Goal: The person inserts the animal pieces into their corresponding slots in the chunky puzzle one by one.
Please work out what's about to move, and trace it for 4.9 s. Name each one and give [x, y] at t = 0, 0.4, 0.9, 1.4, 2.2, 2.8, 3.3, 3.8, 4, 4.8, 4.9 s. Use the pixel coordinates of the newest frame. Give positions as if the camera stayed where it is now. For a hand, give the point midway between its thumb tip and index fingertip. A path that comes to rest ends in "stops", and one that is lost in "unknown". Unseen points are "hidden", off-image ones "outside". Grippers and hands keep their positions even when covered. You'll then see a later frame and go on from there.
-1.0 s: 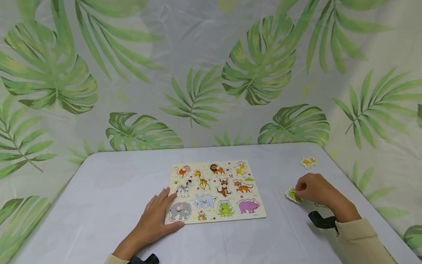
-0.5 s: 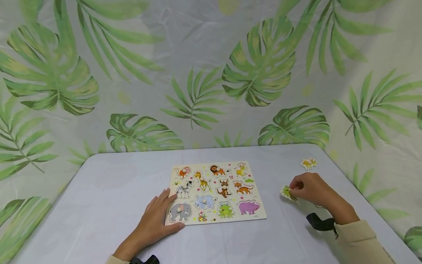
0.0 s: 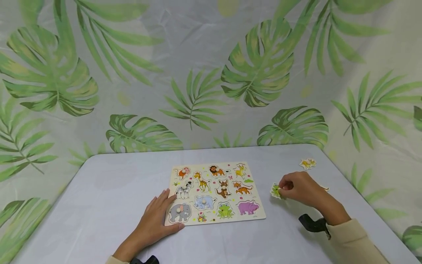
green frog puzzle piece: [278, 191] [266, 187] [251, 184] [241, 185] [231, 194] [228, 200] [225, 207] [224, 210] stops
right hand: [282, 189] [270, 185] [257, 183] [246, 184] [235, 192] [232, 197] [230, 204] [229, 206] stops

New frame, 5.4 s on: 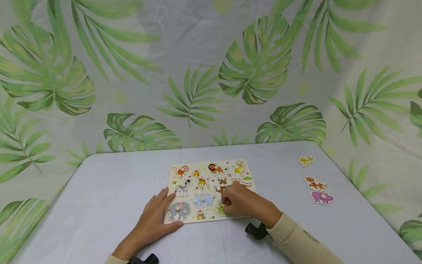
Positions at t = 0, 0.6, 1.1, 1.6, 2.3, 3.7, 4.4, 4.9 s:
right hand: [227, 206] [227, 206] [226, 205] [230, 195] [241, 183] [283, 185] [300, 185] [310, 186]

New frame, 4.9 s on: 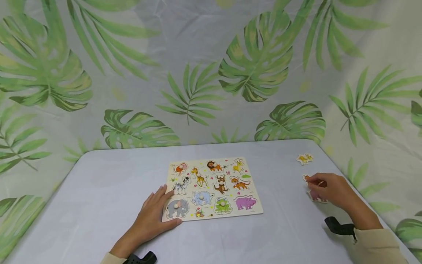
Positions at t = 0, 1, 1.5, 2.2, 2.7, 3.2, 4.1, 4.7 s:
purple hippo puzzle piece: [318, 196] [319, 196] [319, 196] [313, 193] [303, 190] [295, 189] [271, 181] [261, 179]
right hand: [309, 185] [318, 194] [319, 194] [314, 192] [305, 189] [297, 187] [273, 180] [262, 178]

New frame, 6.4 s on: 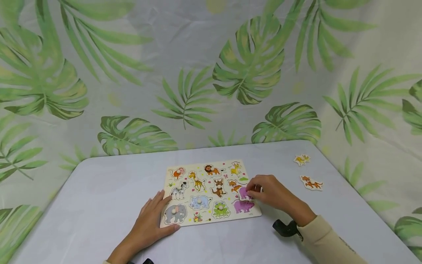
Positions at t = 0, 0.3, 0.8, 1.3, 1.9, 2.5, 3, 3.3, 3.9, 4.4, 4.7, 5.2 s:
purple hippo puzzle piece: [247, 193] [245, 197] [243, 202] [242, 204] stops
right hand: [249, 192] [247, 196] [245, 199] [245, 202] [245, 203] [244, 204] [245, 204] [245, 205] [245, 205] [246, 202] [249, 198] [256, 192]

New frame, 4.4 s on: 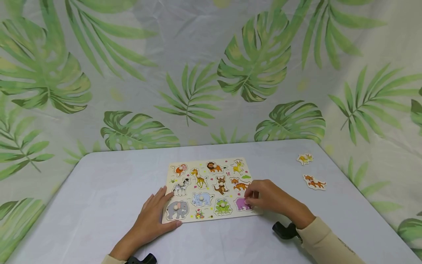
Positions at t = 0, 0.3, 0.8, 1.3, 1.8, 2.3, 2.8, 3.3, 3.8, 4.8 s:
right hand: [248, 200] [251, 196] [258, 190] [268, 184] [278, 178] [288, 174] [296, 171] [304, 169] [308, 172] [314, 179]

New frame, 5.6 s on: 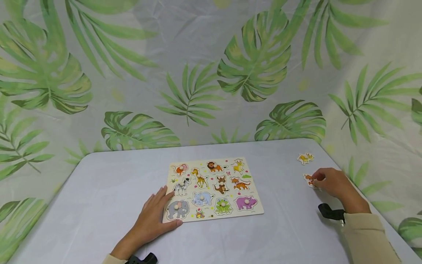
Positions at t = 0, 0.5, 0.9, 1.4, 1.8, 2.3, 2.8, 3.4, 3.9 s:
orange tiger puzzle piece: [313, 181] [313, 181] [313, 181] [314, 181] [309, 180] [296, 179] [283, 180] [274, 182] [270, 182]
right hand: [314, 181] [314, 181] [315, 182] [316, 181] [312, 179] [298, 178] [285, 179] [276, 181] [272, 180]

